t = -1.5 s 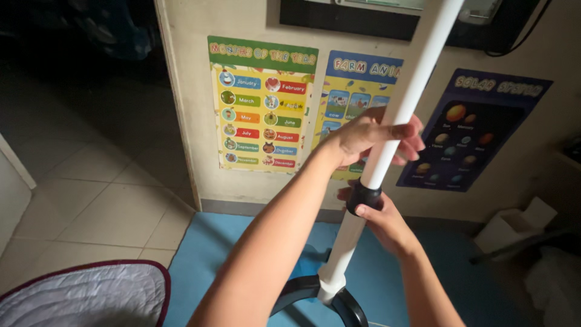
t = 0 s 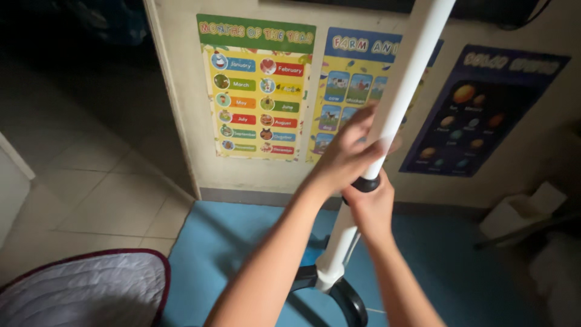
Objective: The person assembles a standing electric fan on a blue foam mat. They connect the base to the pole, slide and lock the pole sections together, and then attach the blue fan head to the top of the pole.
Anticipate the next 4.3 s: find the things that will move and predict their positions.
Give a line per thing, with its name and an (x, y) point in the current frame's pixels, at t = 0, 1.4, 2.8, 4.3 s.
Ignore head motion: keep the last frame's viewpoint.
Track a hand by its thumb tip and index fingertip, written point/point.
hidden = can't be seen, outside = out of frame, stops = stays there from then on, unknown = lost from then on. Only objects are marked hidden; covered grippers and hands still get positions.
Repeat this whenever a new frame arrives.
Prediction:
left hand: (390, 147)/(382, 112) (372, 210)/(362, 199) (371, 216)/(364, 174) (379, 211)/(368, 191)
right hand: (341, 182)/(354, 174) (347, 169)/(358, 161) (351, 186)/(350, 183) (350, 178)/(360, 169)

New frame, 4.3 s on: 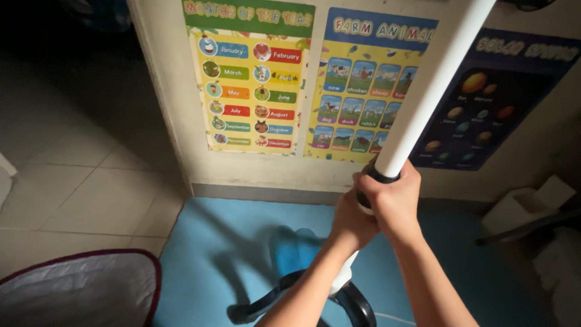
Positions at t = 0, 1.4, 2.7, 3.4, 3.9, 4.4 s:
white fan stand with black base and motor hub: (377, 184) (391, 187) (387, 178) (387, 186) (375, 188) (371, 184)
left hand: (389, 212)/(377, 190) outside outside (337, 141)/(323, 119) (307, 174)/(294, 164) (289, 263)/(273, 243)
right hand: (358, 176)/(370, 166) (369, 167)/(379, 149) (394, 98)/(398, 98) (383, 151)/(395, 142) (364, 180)/(383, 156) (369, 183)/(385, 161)

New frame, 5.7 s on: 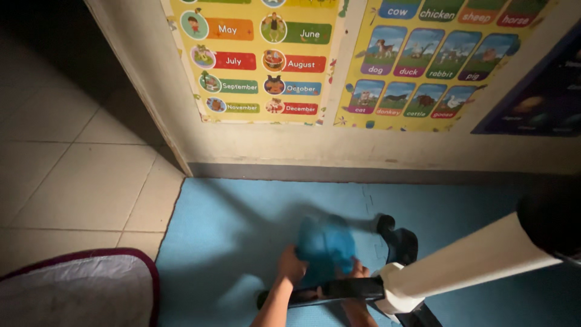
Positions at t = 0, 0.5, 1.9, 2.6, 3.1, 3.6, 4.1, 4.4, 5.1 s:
white fan stand with black base and motor hub: (552, 223) (552, 223) (552, 223) (552, 223) (552, 223) (552, 223) outside outside outside
stack of translucent blue fan blades: (325, 247) (326, 252) outside outside hidden hidden hidden hidden hidden
left hand: (306, 260)/(299, 247) (314, 273)/(308, 263) outside outside outside unknown
right hand: (332, 267)/(355, 252) (331, 277)/(345, 262) outside outside/(391, 325) outside/(378, 313) unknown

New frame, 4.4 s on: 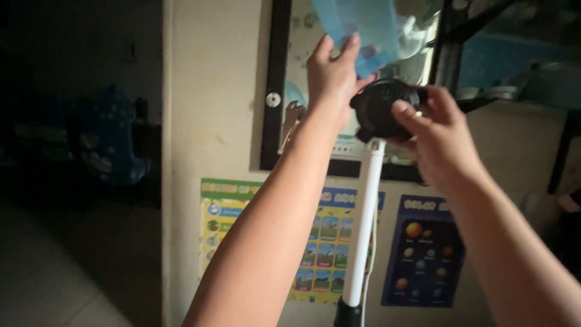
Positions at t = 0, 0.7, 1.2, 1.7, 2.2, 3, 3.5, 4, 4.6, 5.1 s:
white fan stand with black base and motor hub: (349, 313) (348, 315) (350, 296) (354, 301) (357, 279) (352, 304) (350, 312) (351, 304) (358, 310) (354, 308)
translucent blue fan blade: (360, 25) (377, 34) (389, 5) (375, 5) outside (363, 11) (369, 29) (361, 19) (355, 36) (356, 30)
left hand: (356, 40)/(357, 38) (378, 42)/(374, 41) (383, 50)/(376, 36) (382, 60)/(371, 64) (377, 59)/(368, 70) (379, 63)/(370, 68) (383, 61)/(376, 69) (374, 57)/(367, 75) (374, 80)/(369, 86) (376, 84)/(380, 89)
right hand: (400, 105)/(404, 93) (388, 106)/(396, 81) (382, 109)/(396, 84) (393, 108)/(416, 85) (394, 102)/(405, 82) (389, 101)/(401, 82) (392, 94)/(394, 93) (391, 97)/(395, 92) (400, 98)/(394, 92) (399, 100)/(396, 90)

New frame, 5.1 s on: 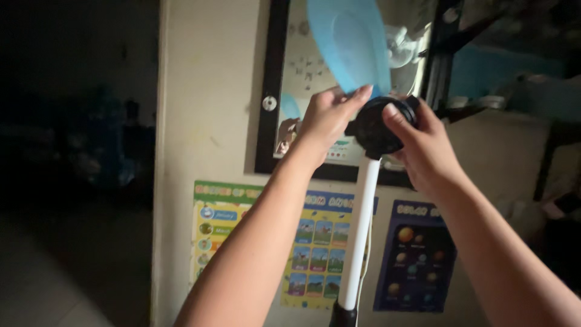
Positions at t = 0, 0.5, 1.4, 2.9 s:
white fan stand with black base and motor hub: (344, 315) outside outside (350, 291)
translucent blue fan blade: (350, 41) hidden hidden (340, 12)
translucent blue fan blade: hidden hidden outside (257, 109)
left hand: (369, 94)/(372, 99) (270, 239)/(272, 245) outside (275, 109)/(263, 103)
right hand: (391, 110)/(388, 100) (377, 170)/(376, 163) outside (384, 97)/(428, 38)

